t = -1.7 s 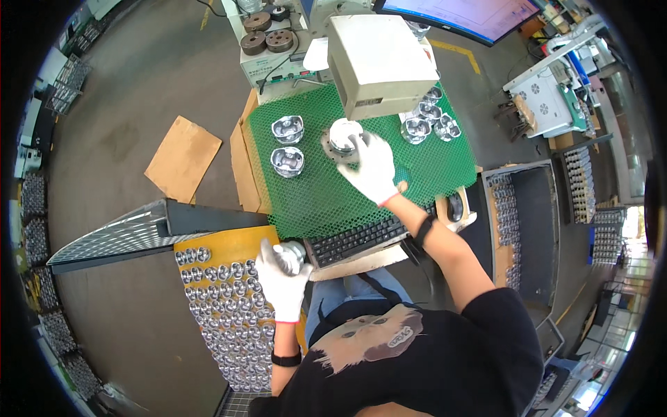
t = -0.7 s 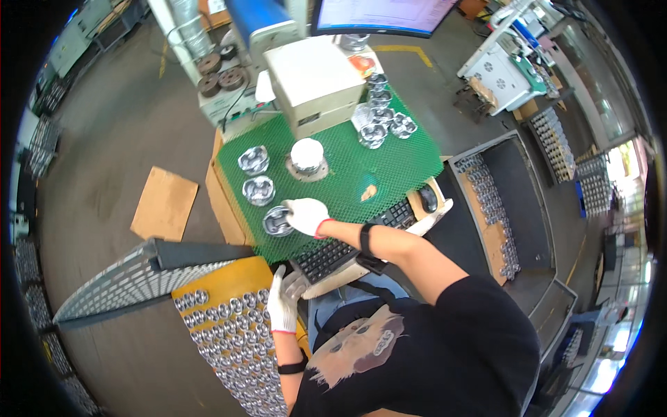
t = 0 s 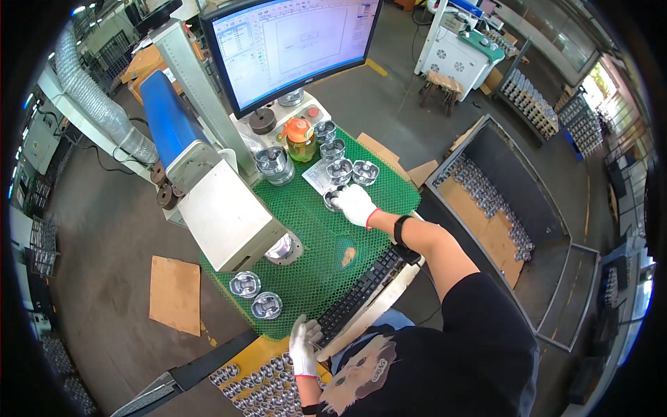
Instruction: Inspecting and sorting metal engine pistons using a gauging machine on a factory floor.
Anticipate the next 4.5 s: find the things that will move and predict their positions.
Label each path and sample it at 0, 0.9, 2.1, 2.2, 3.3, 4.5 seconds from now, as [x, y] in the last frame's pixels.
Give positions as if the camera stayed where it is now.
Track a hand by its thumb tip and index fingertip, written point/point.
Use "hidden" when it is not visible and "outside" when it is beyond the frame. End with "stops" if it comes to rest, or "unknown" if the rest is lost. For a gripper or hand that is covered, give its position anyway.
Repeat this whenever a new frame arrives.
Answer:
silver engine piston: [278, 247] [278, 247] hidden hidden [311, 376] [293, 286]
silver engine piston: [336, 198] [281, 353] [359, 281] [359, 277] hidden [276, 241]
left hand: [298, 326]/[302, 319] [302, 353]/[260, 351] [283, 244]/[275, 234] [274, 241]/[275, 232] [317, 374]/[302, 366] [292, 338]/[304, 330]
right hand: [341, 208]/[337, 205] [293, 330]/[281, 332] [361, 256]/[351, 266] [356, 257]/[348, 265] [266, 253]/[272, 246] [300, 281]/[298, 275]

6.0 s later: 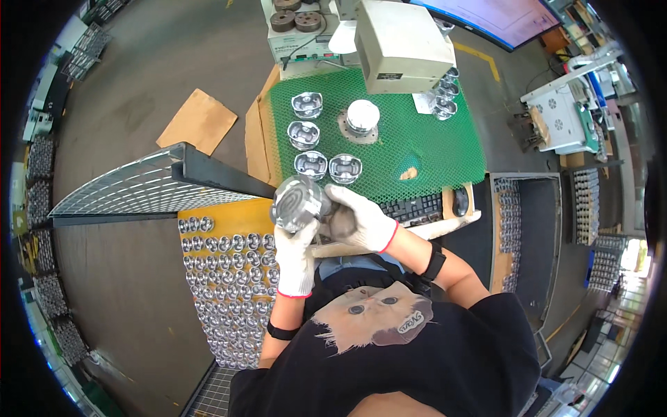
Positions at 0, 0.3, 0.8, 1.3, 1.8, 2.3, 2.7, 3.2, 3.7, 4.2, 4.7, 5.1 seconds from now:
silver engine piston: [311, 165] [311, 165] [311, 165] [311, 165] [311, 165] [311, 165] [311, 165] [311, 165] [311, 165] [313, 162] [354, 213] [388, 201]
silver engine piston: [345, 168] [345, 168] [345, 168] [345, 168] [345, 168] [345, 168] [345, 168] [345, 168] [345, 168] [365, 185] [382, 200] hidden
silver engine piston: [362, 117] [362, 117] [362, 117] [339, 137] [311, 163] [279, 272] [293, 233] [340, 243] [321, 199] [321, 194] [375, 236] [401, 227]
silver engine piston: [299, 204] [322, 213] [350, 200] [416, 201] [400, 172] [381, 141] [364, 116] stops
left hand: [313, 224]/[294, 199] [329, 226]/[303, 192] [362, 211]/[337, 190] [354, 144]/[341, 118] [326, 182]/[301, 158] [284, 274]/[271, 261] [301, 243]/[287, 223] [313, 224]/[333, 230] [299, 197]/[324, 202] [299, 195]/[308, 198] [316, 126]/[315, 121] [317, 135]/[313, 128]
right hand: [332, 187]/[312, 189] [338, 202]/[321, 198] [361, 194]/[348, 182] [433, 184]/[414, 186] [371, 121]/[361, 118] [344, 120]/[345, 112] [353, 155]/[362, 130] [341, 234]/[335, 222] [328, 196]/[334, 172] [323, 190]/[315, 166] [373, 226]/[367, 214] [401, 223]/[398, 205]

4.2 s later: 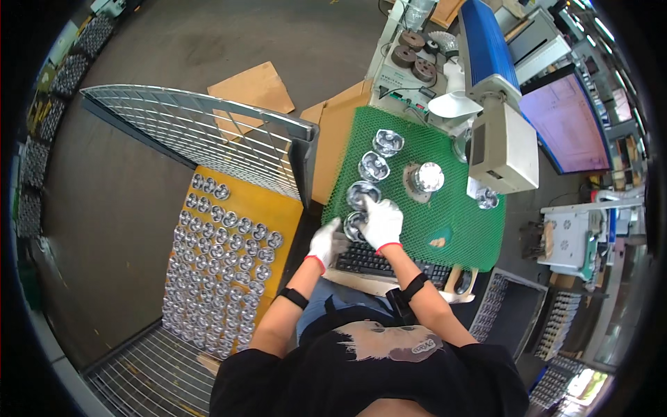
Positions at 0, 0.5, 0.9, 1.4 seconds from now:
silver engine piston: [388, 143] [377, 143] [374, 145] hidden
silver engine piston: [373, 167] [363, 176] [363, 175] [283, 316]
silver engine piston: [363, 195] [378, 256] [408, 257] [333, 280]
silver engine piston: [399, 235] [405, 254] hidden hidden
silver engine piston: [356, 226] [389, 283] [410, 283] [348, 307]
left hand: [333, 217]/[336, 222] [374, 162]/[375, 157] [372, 170]/[371, 163] [280, 306]/[270, 303]
right hand: [358, 223]/[361, 198] [387, 273]/[387, 261] [410, 279]/[413, 263] [349, 300]/[345, 283]

